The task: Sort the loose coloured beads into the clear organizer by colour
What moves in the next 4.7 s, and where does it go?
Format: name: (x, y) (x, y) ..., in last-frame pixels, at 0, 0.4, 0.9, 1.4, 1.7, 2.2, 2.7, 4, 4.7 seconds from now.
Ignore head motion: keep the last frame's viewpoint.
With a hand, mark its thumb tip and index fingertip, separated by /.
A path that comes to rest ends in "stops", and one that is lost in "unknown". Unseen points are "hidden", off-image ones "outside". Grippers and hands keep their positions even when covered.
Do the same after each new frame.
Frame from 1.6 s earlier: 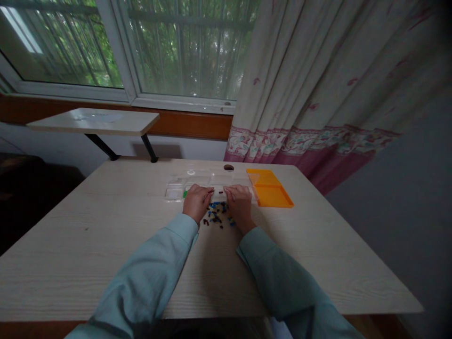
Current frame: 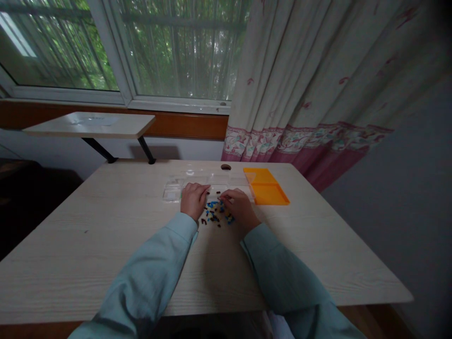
dark brown bead: (219, 198) (227, 190) (225, 189) stops
dark brown bead: hidden hidden hidden hidden hidden (191, 206) (202, 206) (225, 191) (225, 191)
left hand: (207, 190)/(211, 187) (196, 198)/(200, 194) (185, 203)/(189, 203) (187, 211)/(190, 206) (190, 212)/(191, 209) (191, 211)/(193, 210) (199, 210)/(201, 209) (194, 215)/(194, 210) (196, 215)/(190, 214)
right hand: (222, 197)/(221, 199) (229, 190)/(227, 191) (227, 190)/(227, 190) (228, 190)/(227, 191) (230, 189)/(228, 188) (215, 201)/(214, 200) (203, 213)/(200, 209) (230, 189)/(227, 187) (204, 213)/(202, 211)

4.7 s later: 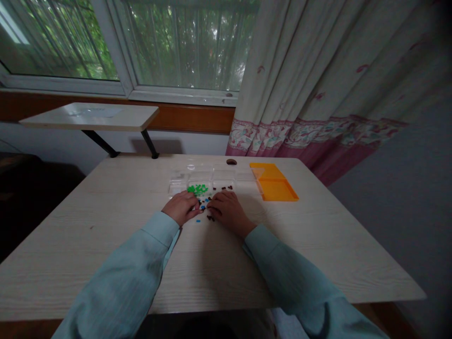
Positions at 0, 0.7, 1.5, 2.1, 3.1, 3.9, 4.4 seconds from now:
dark brown bead: hidden hidden (202, 192) (208, 199) (229, 188) hidden hidden
left hand: (202, 212)/(196, 210) (200, 212)/(196, 212) (203, 193)/(203, 200) (206, 197)/(207, 205) (201, 191)/(207, 195) (194, 210)/(188, 209) (199, 207)/(194, 210)
right hand: (210, 210)/(207, 208) (235, 184)/(236, 185) (213, 201)/(209, 193) (210, 206)/(207, 202) (232, 187)/(231, 188) (231, 187)/(230, 188) (226, 191)/(224, 192)

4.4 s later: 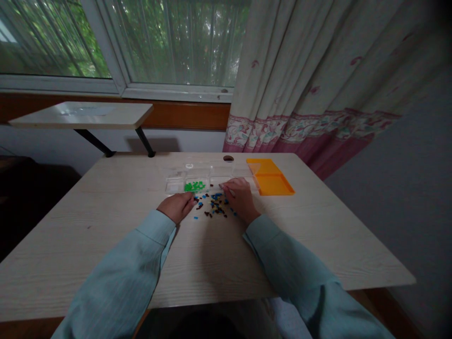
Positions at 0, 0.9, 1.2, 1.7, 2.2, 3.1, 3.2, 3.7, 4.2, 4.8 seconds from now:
left hand: (197, 203)/(192, 206) (210, 202)/(209, 206) (211, 202)/(214, 203) (189, 186)/(189, 184) (199, 195)/(199, 191) (197, 202)/(194, 200) (197, 202)/(194, 200) (196, 198)/(193, 200) (199, 203)/(195, 203) (200, 193)/(199, 198)
right hand: (223, 187)/(221, 188) (208, 206)/(202, 196) (209, 203)/(205, 199) (231, 181)/(228, 178) (231, 181)/(228, 177) (230, 182)/(226, 179) (230, 182)/(226, 179) (229, 182)/(225, 180) (228, 182)/(224, 181) (215, 191)/(214, 194)

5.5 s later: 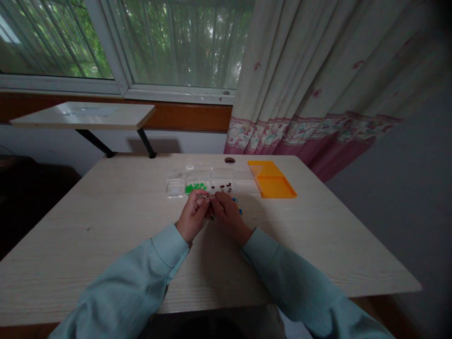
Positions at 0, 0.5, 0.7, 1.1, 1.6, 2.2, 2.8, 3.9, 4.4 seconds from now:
dark brown bead: (210, 196) (209, 196) (210, 197) (230, 181) (229, 181) (229, 182) hidden hidden hidden
left hand: (211, 199)/(208, 196) (211, 198)/(206, 195) (209, 197)/(207, 194) (205, 198)/(205, 190) (205, 209)/(206, 203) (204, 212)/(204, 209) (202, 195)/(201, 199) (199, 192)/(200, 195) (193, 189)/(196, 192)
right hand: (212, 199)/(215, 211) (212, 200)/(215, 213) (210, 199)/(213, 212) (235, 181)/(235, 186) (231, 183)/(233, 182) (237, 180)/(234, 183) (215, 200)/(211, 193) (218, 192)/(219, 190) (235, 181)/(234, 182)

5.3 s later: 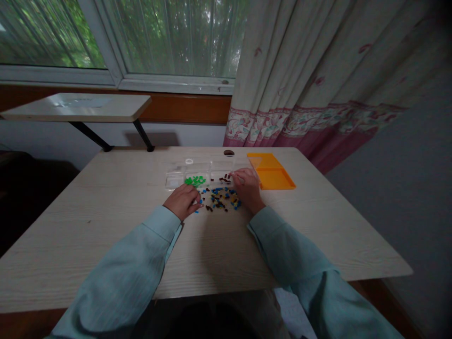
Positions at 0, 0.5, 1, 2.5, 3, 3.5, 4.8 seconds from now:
dark brown bead: hidden hidden hidden (192, 201) (193, 200) (194, 198) (208, 189)
left hand: (202, 205)/(198, 202) (201, 201)/(197, 202) (205, 191)/(204, 199) (193, 192)/(189, 197) (193, 200)/(190, 199) (196, 198)/(193, 199) (204, 190)/(205, 193)
right hand: (234, 174)/(231, 176) (231, 175)/(230, 177) (208, 198)/(204, 194) (233, 175)/(232, 176) (233, 175)/(232, 177) (233, 175)/(232, 177) (216, 190)/(212, 188)

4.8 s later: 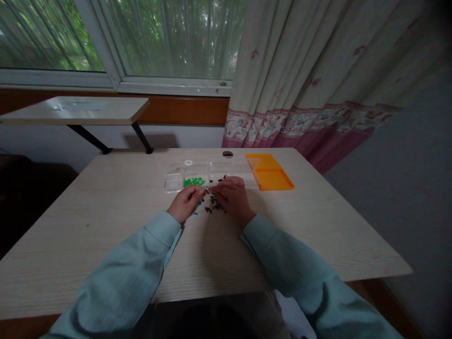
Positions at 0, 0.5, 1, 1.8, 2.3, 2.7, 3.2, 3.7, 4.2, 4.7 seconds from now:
dark brown bead: (207, 190) (229, 175) hidden hidden hidden hidden hidden hidden hidden hidden
dark brown bead: hidden hidden hidden hidden (203, 192) (205, 192) (207, 192) (228, 174) hidden hidden
left hand: (203, 191)/(205, 194) (198, 187)/(201, 189) (202, 198)/(201, 194) (204, 199)/(202, 199) (201, 190)/(200, 193) (204, 191)/(203, 195) (204, 191)/(206, 194) (202, 190)/(206, 191) (204, 195)/(206, 195) (207, 209)/(206, 206)
right hand: (215, 191)/(211, 190) (233, 176)/(231, 175) (233, 175)/(231, 176) (231, 176)/(229, 178) (211, 194)/(208, 189) (208, 197)/(206, 192) (210, 196)/(207, 192) (232, 175)/(230, 175) stops

